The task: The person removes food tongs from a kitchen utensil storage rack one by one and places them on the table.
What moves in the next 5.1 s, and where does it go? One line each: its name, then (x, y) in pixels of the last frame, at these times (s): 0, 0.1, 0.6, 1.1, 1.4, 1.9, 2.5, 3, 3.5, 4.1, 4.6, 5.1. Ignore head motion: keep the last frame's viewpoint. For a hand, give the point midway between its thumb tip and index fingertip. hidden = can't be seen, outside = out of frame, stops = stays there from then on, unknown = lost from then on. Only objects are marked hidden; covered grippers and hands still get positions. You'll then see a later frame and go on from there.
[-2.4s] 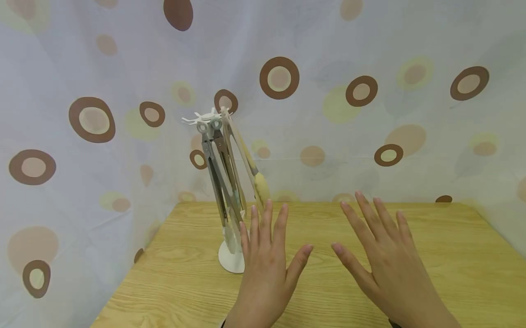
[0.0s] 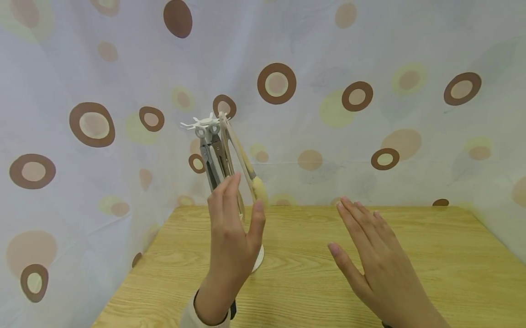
left hand: (256, 187) (252, 183) (227, 162) (213, 143) (208, 132) (209, 126) stops

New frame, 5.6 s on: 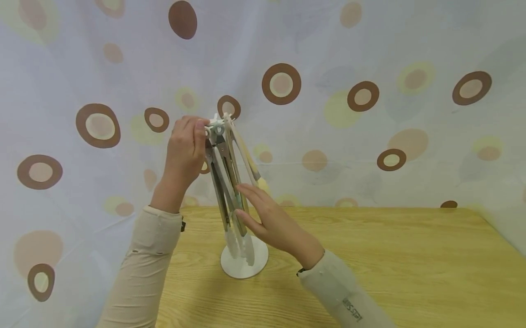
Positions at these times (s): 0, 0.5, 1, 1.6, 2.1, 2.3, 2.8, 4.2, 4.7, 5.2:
large steel tongs with white tips: (228, 198) (228, 198) (228, 198) (224, 201) (230, 200) (227, 201) (225, 202) (229, 197) (246, 195) (267, 189)
right hand: (245, 199) (235, 191) (234, 189) (232, 195) (235, 190) (232, 190) (230, 194) (233, 189) (251, 185) (273, 177)

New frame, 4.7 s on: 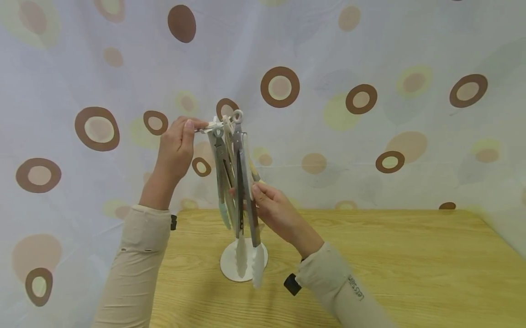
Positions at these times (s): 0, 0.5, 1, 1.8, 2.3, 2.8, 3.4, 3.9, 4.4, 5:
large steel tongs with white tips: (245, 197) (266, 192) (294, 192) (334, 194) (358, 196) (375, 201) (392, 206) (404, 214) (414, 220) (430, 225)
right hand: (250, 187) (272, 180) (300, 177) (338, 179) (361, 181) (378, 184) (394, 189) (407, 190) (412, 195) (424, 199)

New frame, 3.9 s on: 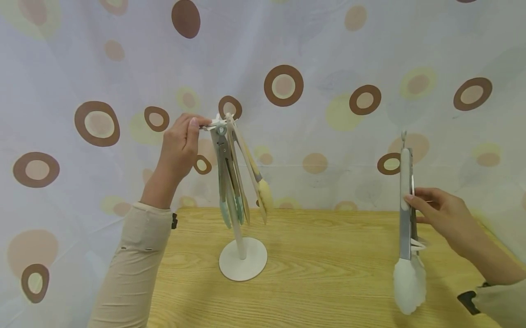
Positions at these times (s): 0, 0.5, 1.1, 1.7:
large steel tongs with white tips: (407, 216) (417, 223) (432, 228) (441, 237)
right hand: (410, 193) (415, 198) (427, 202) (437, 208)

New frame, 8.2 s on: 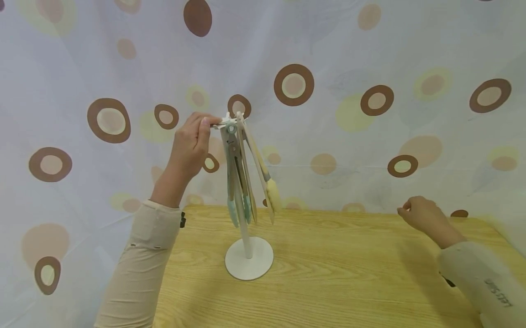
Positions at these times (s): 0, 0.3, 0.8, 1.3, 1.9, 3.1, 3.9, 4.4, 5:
right hand: (403, 210) (383, 196) (355, 188) (319, 184) (285, 187) (247, 184) (242, 176) (243, 178) (243, 182)

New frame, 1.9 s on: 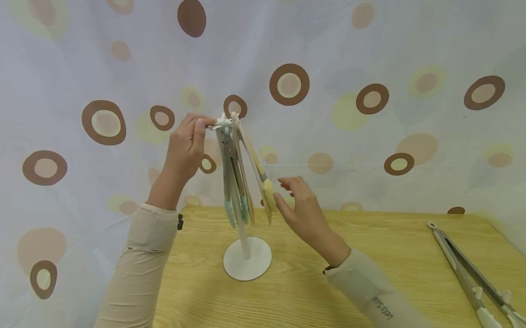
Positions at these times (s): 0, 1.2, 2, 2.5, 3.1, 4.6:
right hand: (281, 187) (244, 184) (238, 176) (239, 179) (239, 183) (243, 181)

